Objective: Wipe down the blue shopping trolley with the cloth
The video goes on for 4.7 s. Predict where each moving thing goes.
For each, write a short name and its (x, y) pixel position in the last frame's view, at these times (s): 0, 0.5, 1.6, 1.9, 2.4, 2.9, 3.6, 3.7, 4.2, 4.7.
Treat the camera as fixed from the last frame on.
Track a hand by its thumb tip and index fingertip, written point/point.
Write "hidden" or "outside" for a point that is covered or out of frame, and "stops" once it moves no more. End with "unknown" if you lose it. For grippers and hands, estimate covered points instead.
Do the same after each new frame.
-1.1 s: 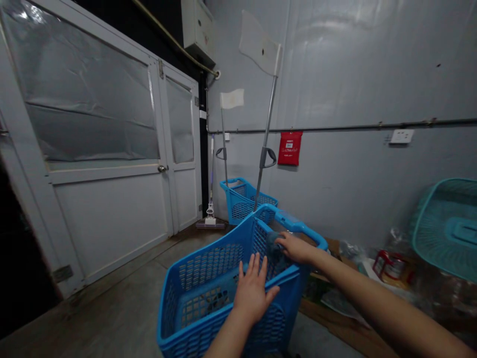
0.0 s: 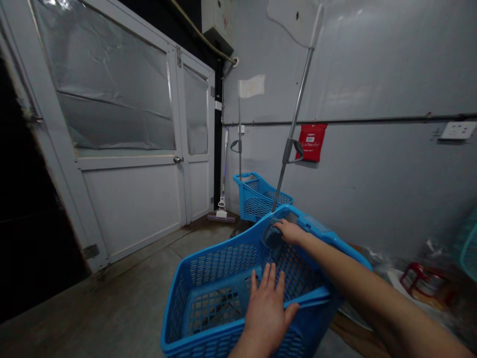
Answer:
blue shopping trolley with flag: (250, 288) (245, 302) (240, 304) (240, 305) (239, 293) (239, 286) (242, 275) stops
grey-blue cloth: (272, 235) (301, 272) (325, 313) (328, 274) (296, 235) (312, 313) (278, 263) (270, 294) (286, 233) (276, 258)
left hand: (298, 307)/(285, 273) (296, 313)/(282, 276) (273, 322)/(268, 280) (271, 348)/(275, 302) (255, 336)/(259, 292) (250, 303)/(249, 261) (269, 297)/(254, 251) (272, 310)/(255, 253) (274, 318)/(259, 255) (258, 282)/(243, 242)
right hand: (283, 236)/(273, 227) (320, 275)/(302, 270) (359, 333)/(328, 312) (351, 268)/(326, 254) (310, 233)/(299, 225) (338, 329)/(319, 311) (278, 286)/(272, 260) (275, 308)/(264, 279) (282, 231)/(284, 231) (282, 266)/(277, 247)

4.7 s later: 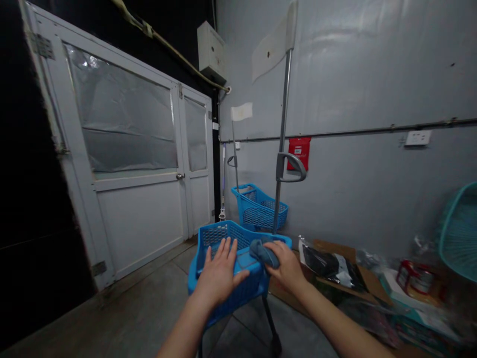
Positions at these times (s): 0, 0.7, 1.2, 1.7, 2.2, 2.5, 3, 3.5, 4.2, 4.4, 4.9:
blue shopping trolley with flag: (234, 268) (233, 267) (235, 266) (228, 274) (235, 280) (234, 277) (233, 269) (223, 275) (221, 276) (222, 275) (250, 272)
grey-blue cloth: (263, 254) (260, 259) (286, 244) (273, 267) (271, 253) (277, 227) (277, 266) (264, 285) (260, 235) (257, 253) (274, 260)
left hand: (246, 271)/(236, 241) (237, 260)/(226, 240) (243, 266)/(230, 241) (243, 259)/(233, 240) (245, 275)/(237, 245) (250, 271)/(241, 242) (250, 265)/(239, 237) (239, 253)/(226, 231) (235, 254)/(228, 229) (224, 249)/(220, 226) (233, 257)/(226, 231)
right hand: (268, 259)/(263, 244) (264, 274)/(260, 254) (284, 239)/(283, 235) (279, 272)/(271, 262) (273, 255)/(265, 254) (282, 233)/(272, 236) (277, 272)/(270, 261) (270, 278)/(267, 270) (257, 235)/(259, 224) (255, 254)/(256, 241) (275, 264)/(273, 250)

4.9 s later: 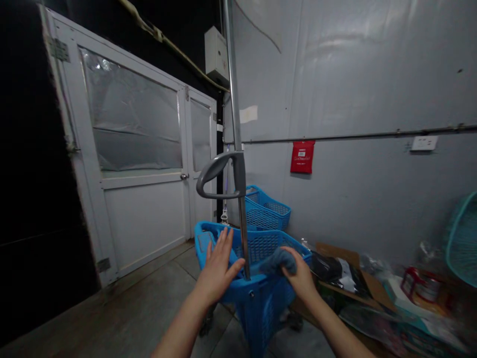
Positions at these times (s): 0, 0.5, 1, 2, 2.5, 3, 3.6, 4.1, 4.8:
blue shopping trolley with flag: (255, 272) (278, 280) (280, 283) (274, 277) (276, 273) (270, 275) (261, 268) (238, 277) (249, 285)
grey-blue cloth: (278, 262) (251, 283) (328, 285) (329, 278) (254, 266) (302, 280) (298, 293) (283, 310) (262, 351)
left hand: (238, 257)/(231, 231) (246, 260)/(236, 234) (246, 259)/(238, 234) (241, 254)/(234, 229) (243, 253)/(235, 231) (235, 251)/(229, 227) (256, 263)/(254, 239) (240, 278)/(235, 257) (224, 281)/(224, 258)
right hand: (279, 265)/(277, 252) (252, 289)/(248, 268) (323, 288)/(320, 280) (326, 277)/(325, 274) (257, 264)/(255, 261) (299, 277)/(298, 272) (297, 300)/(297, 289) (290, 316)/(284, 304) outside/(258, 353)

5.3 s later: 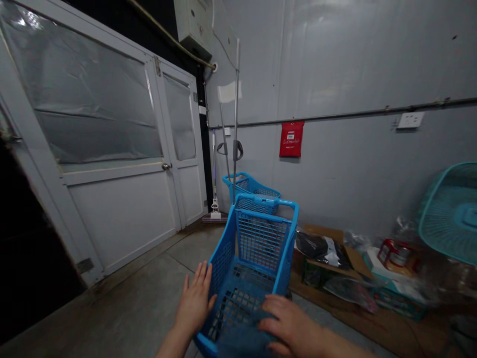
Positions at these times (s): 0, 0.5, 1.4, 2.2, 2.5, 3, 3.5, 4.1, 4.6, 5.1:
blue shopping trolley with flag: (252, 272) (249, 270) (246, 270) (246, 265) (247, 267) (247, 267) (248, 262) (248, 264) (247, 260) (253, 264)
grey-blue cloth: (246, 336) (289, 209) (230, 327) (281, 234) (252, 291) (270, 255) (235, 303) (286, 229) (277, 241) (258, 279)
left hand: (210, 293)/(211, 265) (206, 294)/(210, 265) (204, 272)/(200, 254) (208, 266)/(203, 250) (206, 267)/(203, 252) (205, 269)/(200, 255) (212, 265)/(206, 251) (228, 278)/(218, 262) (226, 266)/(216, 253) (228, 278)/(219, 261)
right hand: (265, 353)/(259, 328) (297, 210)/(293, 203) (232, 342)/(232, 322) (278, 243)/(275, 231) (248, 309)/(246, 286) (269, 260)/(269, 252) (231, 315)/(233, 297) (285, 233)/(285, 229) (273, 248)/(276, 238) (263, 291)/(258, 272)

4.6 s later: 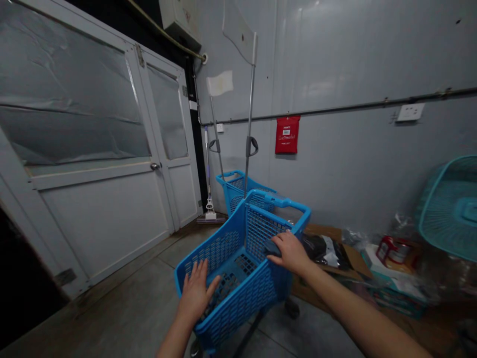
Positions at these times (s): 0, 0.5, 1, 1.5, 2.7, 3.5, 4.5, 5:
blue shopping trolley with flag: (241, 268) (247, 274) (248, 283) (238, 278) (230, 275) (208, 278) (220, 281) (236, 275)
grey-blue cloth: (274, 248) (253, 294) (326, 233) (308, 252) (285, 227) (250, 247) (272, 248) (265, 268)
left hand: (217, 277)/(206, 262) (219, 293)/(209, 273) (212, 302)/(205, 278) (221, 275)/(211, 259) (243, 278)/(236, 259) (213, 270)/(208, 244) (218, 278)/(205, 246) (234, 270)/(225, 246)
right hand: (269, 256)/(272, 243) (258, 308)/(253, 286) (336, 236)/(329, 227) (316, 259)/(309, 247) (296, 231)/(290, 221) (251, 253)/(249, 237) (271, 251)/(268, 237) (264, 281)/(260, 260)

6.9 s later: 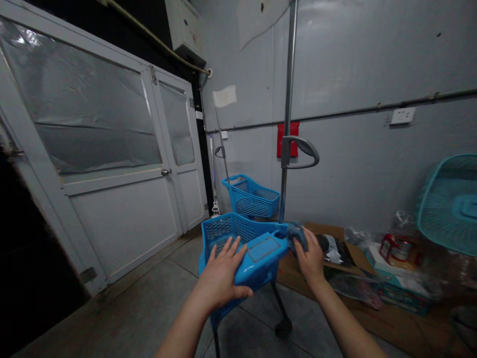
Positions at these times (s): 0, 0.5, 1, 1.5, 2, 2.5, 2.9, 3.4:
blue shopping trolley with flag: (241, 259) (241, 257) (242, 259) (238, 251) (238, 255) (238, 268) (235, 274) (223, 276)
grey-blue cloth: (296, 236) (289, 223) (286, 257) (287, 179) (284, 214) (292, 221) (278, 254) (296, 238)
left hand: (250, 296)/(249, 245) (246, 295)/(246, 245) (238, 271)/(236, 241) (268, 243)/(254, 229) (264, 259)/(256, 238) (260, 288)/(255, 260) (248, 277)/(244, 258) (215, 262)/(215, 247)
right hand: (296, 239)/(296, 228) (289, 225)/(288, 220) (287, 256)/(285, 254) (274, 193)/(264, 191) (284, 219)/(277, 222) (296, 232)/(284, 224) (287, 248)/(286, 253) (290, 219)/(290, 224)

